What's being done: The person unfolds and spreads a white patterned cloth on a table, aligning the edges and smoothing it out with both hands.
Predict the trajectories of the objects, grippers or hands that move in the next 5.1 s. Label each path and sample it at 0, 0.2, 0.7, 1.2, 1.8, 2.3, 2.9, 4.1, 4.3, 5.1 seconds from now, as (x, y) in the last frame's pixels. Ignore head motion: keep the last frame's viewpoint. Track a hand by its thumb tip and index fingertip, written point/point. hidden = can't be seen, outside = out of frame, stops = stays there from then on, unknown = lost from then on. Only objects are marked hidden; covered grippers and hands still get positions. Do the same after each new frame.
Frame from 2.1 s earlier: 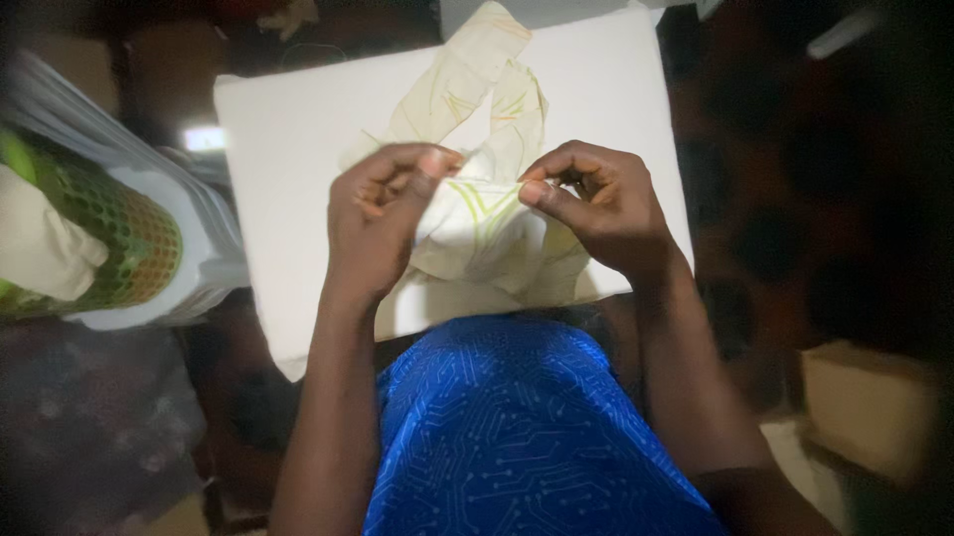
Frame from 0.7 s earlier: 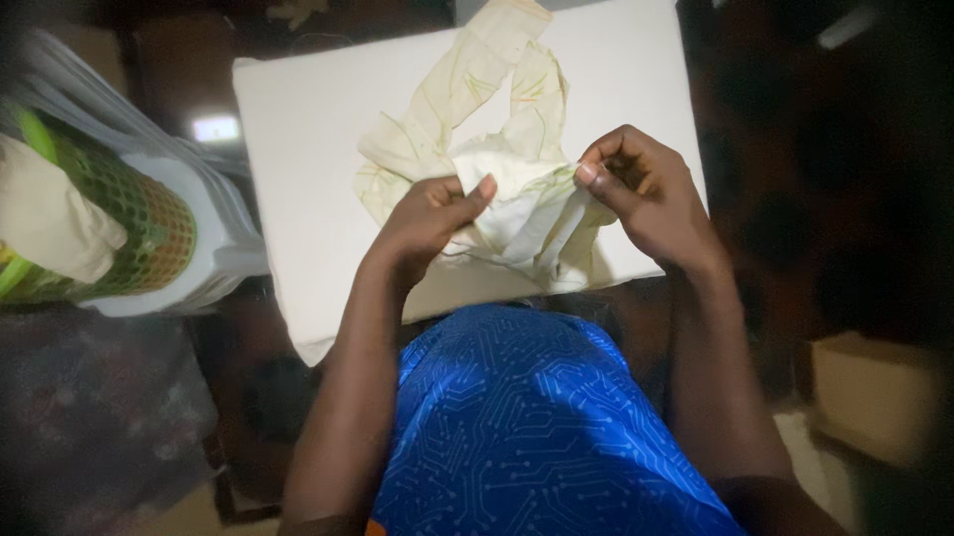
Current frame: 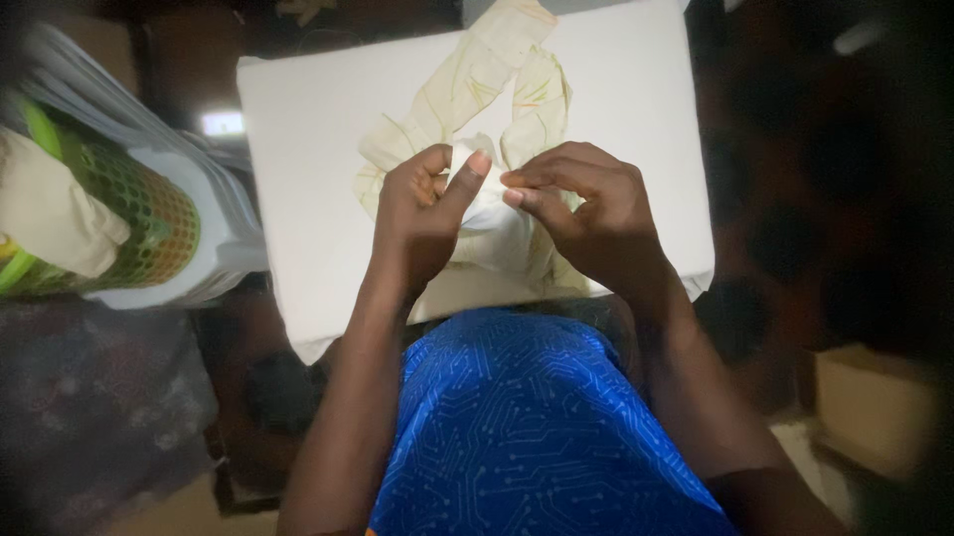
cream shirt with green leaf pattern: (492, 179) (492, 180) (497, 168) (495, 151) (482, 148) (505, 179) (524, 183) (523, 181) (517, 180) (504, 177)
left hand: (482, 159)/(468, 197) (473, 154)/(471, 185) (461, 137)/(459, 95) (529, 203)/(530, 192) (524, 193)/(529, 192) (471, 162)/(475, 160) (511, 145)/(544, 121) (388, 128)/(402, 65) (445, 152)/(403, 73) (455, 158)/(444, 93)
right hand: (510, 195)/(513, 180) (532, 188)/(535, 184) (526, 202)/(536, 198) (556, 193)/(548, 198) (547, 181)/(539, 193) (597, 269)/(606, 278) (647, 177)/(591, 177) (671, 157)/(649, 158) (683, 164)/(640, 164) (581, 150)/(550, 150)

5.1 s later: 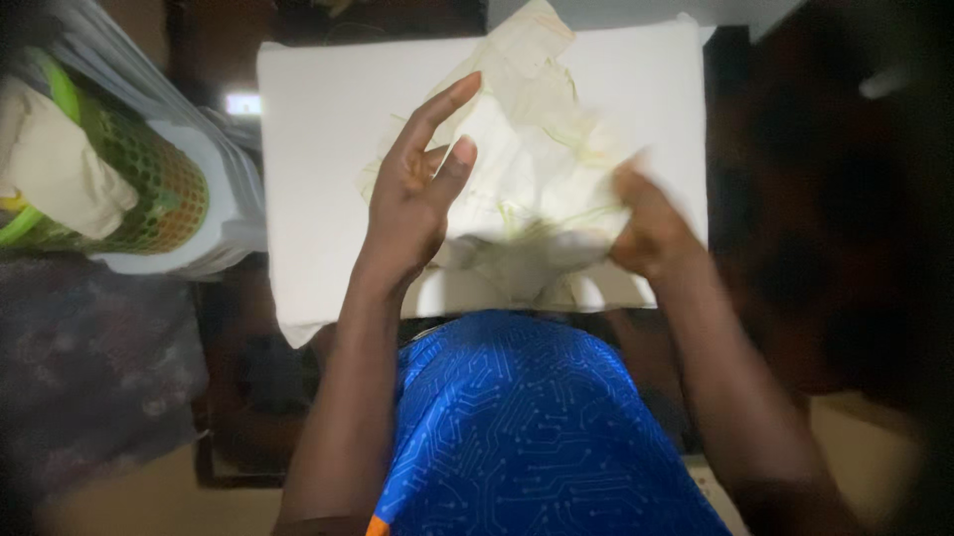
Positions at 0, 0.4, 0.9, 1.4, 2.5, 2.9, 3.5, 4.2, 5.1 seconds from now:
cream shirt with green leaf pattern: (525, 171) (531, 175) (569, 189) (532, 195) (511, 88) (478, 84) (468, 97) (462, 61) (485, 111)
left hand: (482, 143)/(476, 80) (467, 164)/(440, 97) (472, 230)/(466, 220) (465, 261)/(444, 243) (423, 115)/(423, 92) (366, 25)/(361, 22) (388, 30)/outside outside (424, 171)/(411, 142)
right hand: (604, 151)/(570, 151) (617, 161)/(588, 145) (709, 172)/(660, 144) (669, 211)/(644, 187) outside unknown

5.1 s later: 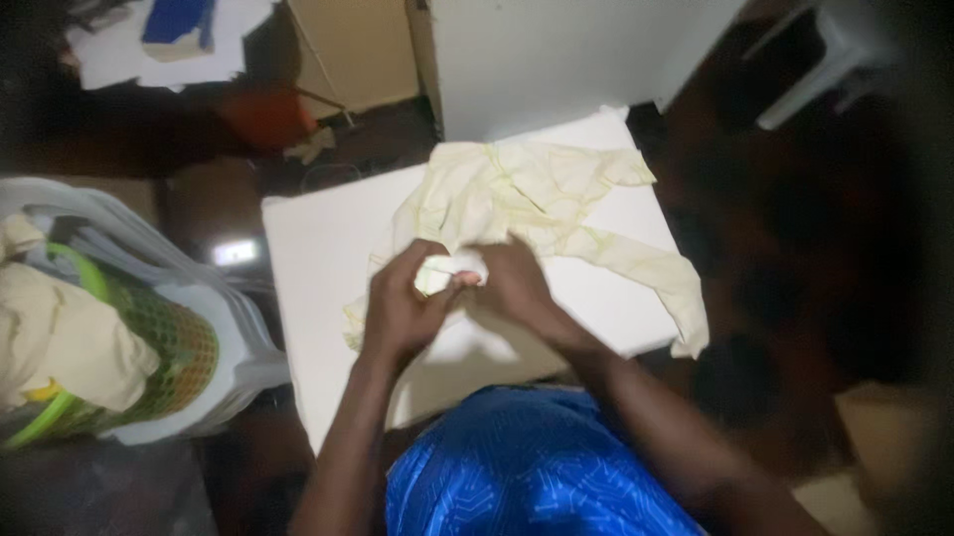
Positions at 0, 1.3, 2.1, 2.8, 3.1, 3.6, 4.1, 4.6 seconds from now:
cream shirt with green leaf pattern: (499, 208) (486, 113) (454, 231) (464, 238) (461, 252) (435, 269) (441, 264) (439, 274)
left hand: (461, 275)/(444, 252) (249, 210)/(225, 162) (423, 363)/(412, 330) (466, 334)/(459, 330) (513, 378)/(490, 358) (528, 351)/(534, 335) (589, 392)/(597, 379) (564, 406)/(550, 365)
right hand: (469, 295)/(475, 248) (698, 22)/outside (597, 327)/(580, 289) (593, 360)/(581, 313) (580, 314)/(574, 283) (558, 358)/(559, 340) (533, 261)/(533, 265) (479, 86)/(458, 96)

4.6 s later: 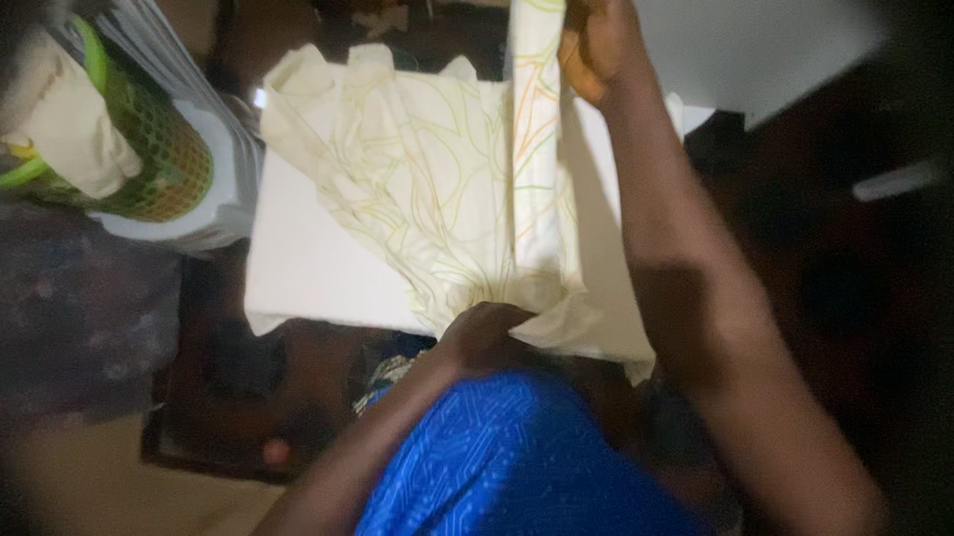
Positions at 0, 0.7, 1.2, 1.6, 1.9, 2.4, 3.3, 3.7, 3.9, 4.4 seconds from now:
cream shirt with green leaf pattern: (455, 186) (438, 157) (486, 140) (432, 171) (424, 172) (449, 178) stops
left hand: (529, 353)/(529, 313) (477, 298)/(472, 277) (423, 144)/(441, 106) (447, 257)/(454, 236) (467, 258)/(466, 233) (490, 233)/(488, 213) (510, 246)/(501, 227) (499, 250)/(498, 226) (502, 250)/(502, 220) (510, 254)/(502, 223)
right hand: (562, 0)/(537, 7) (523, 303)/(533, 274) (597, 154)/(601, 153) (488, 279)/(506, 241) (489, 249)/(501, 214) (522, 227)/(528, 207) (519, 247)/(537, 222) (523, 245)/(525, 224) stops

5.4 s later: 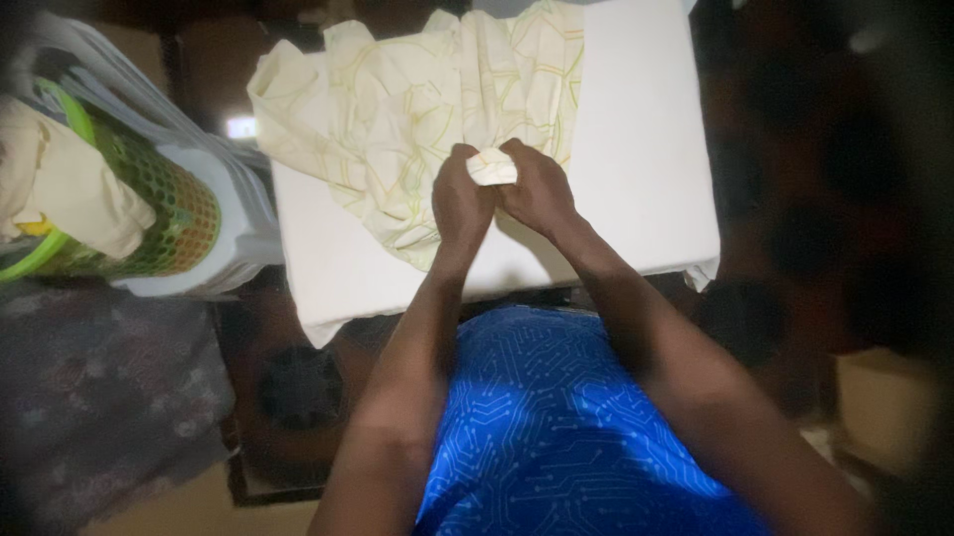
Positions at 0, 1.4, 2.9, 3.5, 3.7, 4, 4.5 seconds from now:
left hand: (490, 169)/(481, 159) (514, 189)/(496, 174) (514, 196)/(494, 177) (510, 195)/(495, 170) (504, 193)/(491, 171) stops
right hand: (493, 186)/(502, 153) (514, 181)/(521, 155) (509, 203)/(517, 155) (519, 193)/(529, 157) (506, 197)/(521, 160) (508, 199)/(525, 170) (512, 202)/(518, 169)

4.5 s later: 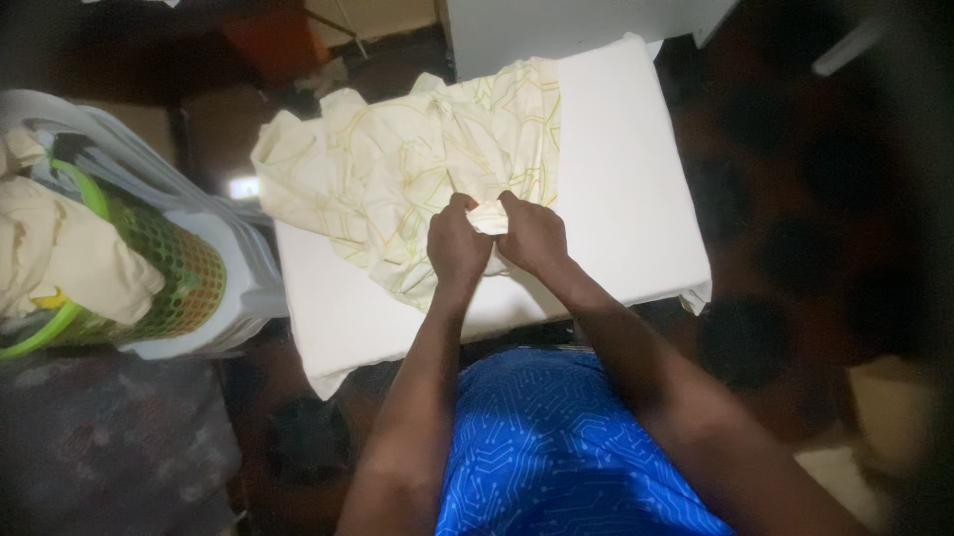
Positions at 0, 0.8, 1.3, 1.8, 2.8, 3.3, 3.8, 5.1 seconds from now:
left hand: (487, 225)/(473, 206) (487, 236)/(476, 210) (496, 229)/(485, 212) (492, 233)/(483, 214) (487, 221)/(473, 206) (491, 231)/(482, 212) (493, 232)/(490, 216) (498, 239)/(485, 220)

